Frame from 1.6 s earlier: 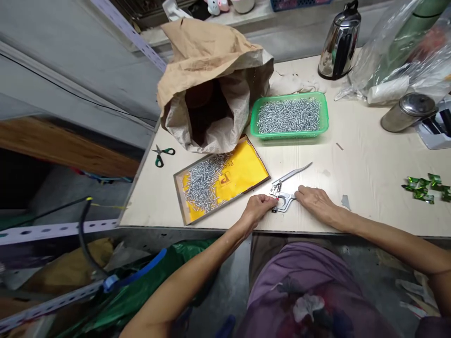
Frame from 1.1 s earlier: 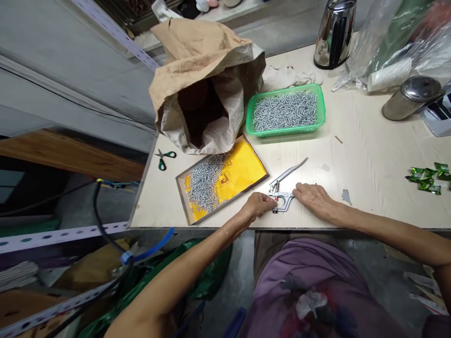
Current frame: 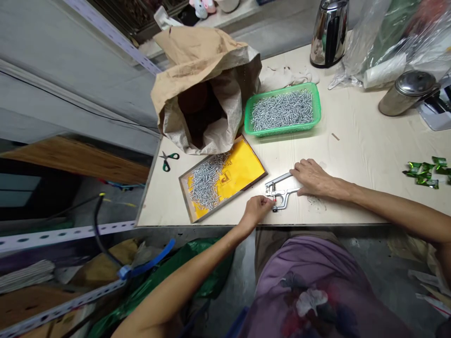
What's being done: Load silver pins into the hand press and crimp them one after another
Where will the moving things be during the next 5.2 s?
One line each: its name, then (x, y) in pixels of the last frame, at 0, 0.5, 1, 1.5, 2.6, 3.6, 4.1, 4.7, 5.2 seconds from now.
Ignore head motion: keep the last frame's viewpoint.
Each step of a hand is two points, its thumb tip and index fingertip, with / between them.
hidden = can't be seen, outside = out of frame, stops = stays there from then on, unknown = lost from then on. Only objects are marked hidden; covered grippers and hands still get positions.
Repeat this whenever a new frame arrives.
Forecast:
silver hand press pliers: (281, 192) (294, 184) (290, 185) (284, 188) stops
silver pin: hidden hidden hidden hidden hidden hidden (258, 161) (273, 196) (272, 198)
left hand: (275, 200)/(271, 205) (295, 192)/(294, 172) (301, 184)/(297, 188) (303, 196)/(308, 187) (217, 163)/(219, 164) (252, 160)/(252, 166) (256, 161)/(259, 161) (270, 202)/(270, 205) (273, 205)/(271, 206)
right hand: (297, 191)/(294, 177) (306, 193)/(302, 175) (300, 183)/(304, 186) (304, 172)/(304, 171) (271, 106)/(270, 104) (305, 169)/(298, 170) (308, 183)/(302, 184) (307, 194)/(297, 195) (310, 194)/(299, 195)

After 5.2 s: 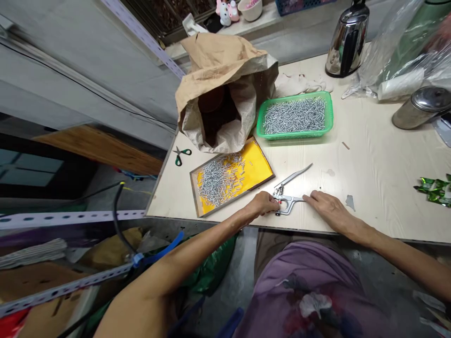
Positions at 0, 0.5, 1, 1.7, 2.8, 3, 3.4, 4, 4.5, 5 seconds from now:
silver hand press pliers: (288, 195) (288, 197) (288, 199) (303, 196) (289, 198) (286, 203) stops
left hand: (278, 208)/(276, 210) (280, 210)/(276, 212) (279, 205)/(274, 210) (302, 203)/(301, 192) (315, 219)/(318, 204) (317, 219)/(316, 208) (275, 216)/(281, 212) (244, 173)/(247, 173) (244, 170)/(244, 171) (239, 172)/(236, 174)
right hand: (317, 201)/(305, 201) (308, 205)/(297, 172) (309, 201)/(310, 189) (313, 205)/(313, 193) (305, 172)/(306, 174) (283, 201)/(284, 202) (262, 199)/(263, 203) (260, 147)/(259, 150) (240, 168)/(240, 171) (246, 168)/(244, 171)

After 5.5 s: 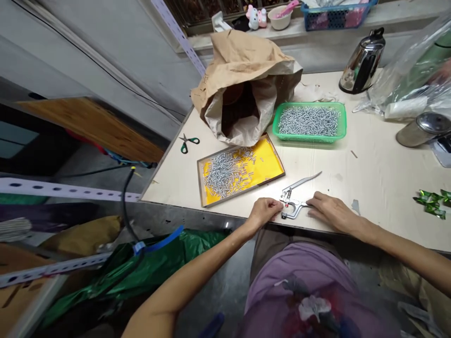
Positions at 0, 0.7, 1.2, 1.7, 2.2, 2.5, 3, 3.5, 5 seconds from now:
silver hand press pliers: (296, 200) (295, 202) (295, 201) (293, 204) (292, 204) (293, 205) (308, 202) (307, 198) (295, 201)
left hand: (285, 207)/(282, 210) (292, 211)/(282, 215) (292, 213)/(283, 216) (294, 219)/(283, 220) (293, 219)/(284, 220) (292, 217)/(284, 221) (308, 210)/(314, 190) (315, 201)/(312, 198) (259, 166)/(260, 169)
right hand: (310, 208)/(308, 208) (319, 208)/(312, 212) (321, 207)/(312, 213) (316, 209)/(310, 214) (311, 212)/(302, 182) (315, 211)/(313, 192) (318, 212)/(314, 194) (320, 197)/(319, 199) (278, 195)/(278, 199)

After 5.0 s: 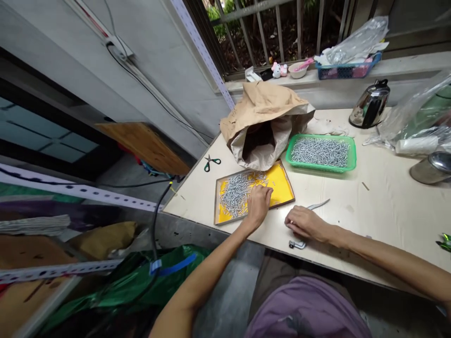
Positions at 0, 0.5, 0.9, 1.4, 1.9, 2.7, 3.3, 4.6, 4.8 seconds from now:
silver hand press pliers: (303, 230) (305, 228) (304, 228) (305, 228) (305, 229) (304, 230) (302, 232) (312, 229) (312, 227)
left hand: (270, 191)/(271, 193) (271, 184)/(272, 187) (270, 188)/(270, 191) (276, 188)/(277, 191) (296, 238)/(288, 241) (296, 243)/(291, 245) (297, 247)/(292, 249) (321, 234)/(318, 228) (320, 228)/(315, 229)
right hand: (287, 222)/(286, 226) (315, 189)/(310, 187) (322, 231)/(322, 236) (320, 237)/(318, 234) (326, 237)/(320, 239) (327, 239)/(320, 241) (320, 244)/(310, 207) (325, 233)/(327, 229) (322, 226)/(325, 229)

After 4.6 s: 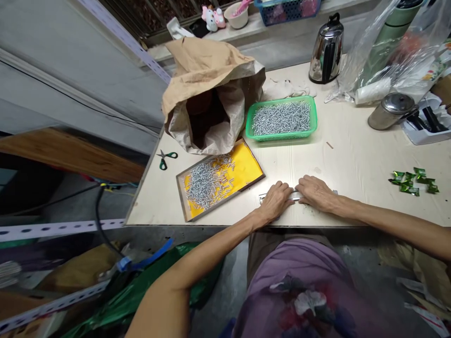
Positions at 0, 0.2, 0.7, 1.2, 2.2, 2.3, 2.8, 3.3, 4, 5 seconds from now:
silver hand press pliers: (286, 197) (285, 195) (276, 200) (274, 197) (275, 204) stops
silver pin: hidden hidden hidden hidden (235, 166) (232, 166) (231, 171) (259, 205) (267, 210) (267, 213)
left hand: (295, 199)/(292, 195) (294, 194)/(290, 197) (304, 215)/(305, 200) (284, 237)/(290, 229) (237, 166)/(237, 169) (237, 166)/(235, 169) (231, 171)/(233, 172) (259, 202)/(256, 205) (271, 213)/(265, 218) (271, 217)/(267, 220)
right hand: (298, 198)/(300, 194) (295, 192)/(299, 194) (296, 179)/(296, 176) (265, 211)/(270, 215) (233, 164)/(235, 165) (229, 165)/(233, 168) (232, 164)/(232, 170) (258, 181)/(256, 185) (298, 204)/(294, 210) (295, 211)/(285, 181)

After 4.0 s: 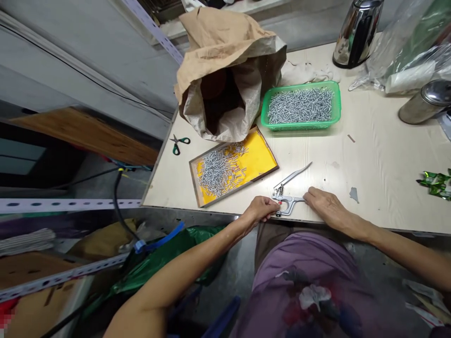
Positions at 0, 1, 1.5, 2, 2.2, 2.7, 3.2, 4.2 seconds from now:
silver hand press pliers: (288, 196) (287, 197) (287, 198) (296, 193) (302, 191) (298, 190) (289, 192) (286, 197)
left hand: (283, 206)/(277, 210) (283, 210)/(278, 213) (286, 210)/(280, 212) (297, 201)/(295, 191) (306, 200)/(308, 182) (305, 190)/(301, 192) (316, 210)/(319, 198) (278, 210)/(285, 206)
right hand: (312, 199)/(307, 205) (308, 206)/(299, 175) (311, 203)/(301, 176) (311, 202)/(308, 187) (312, 203)/(307, 183) (306, 189)/(310, 191) (311, 169)/(310, 172) (266, 179)/(262, 180)

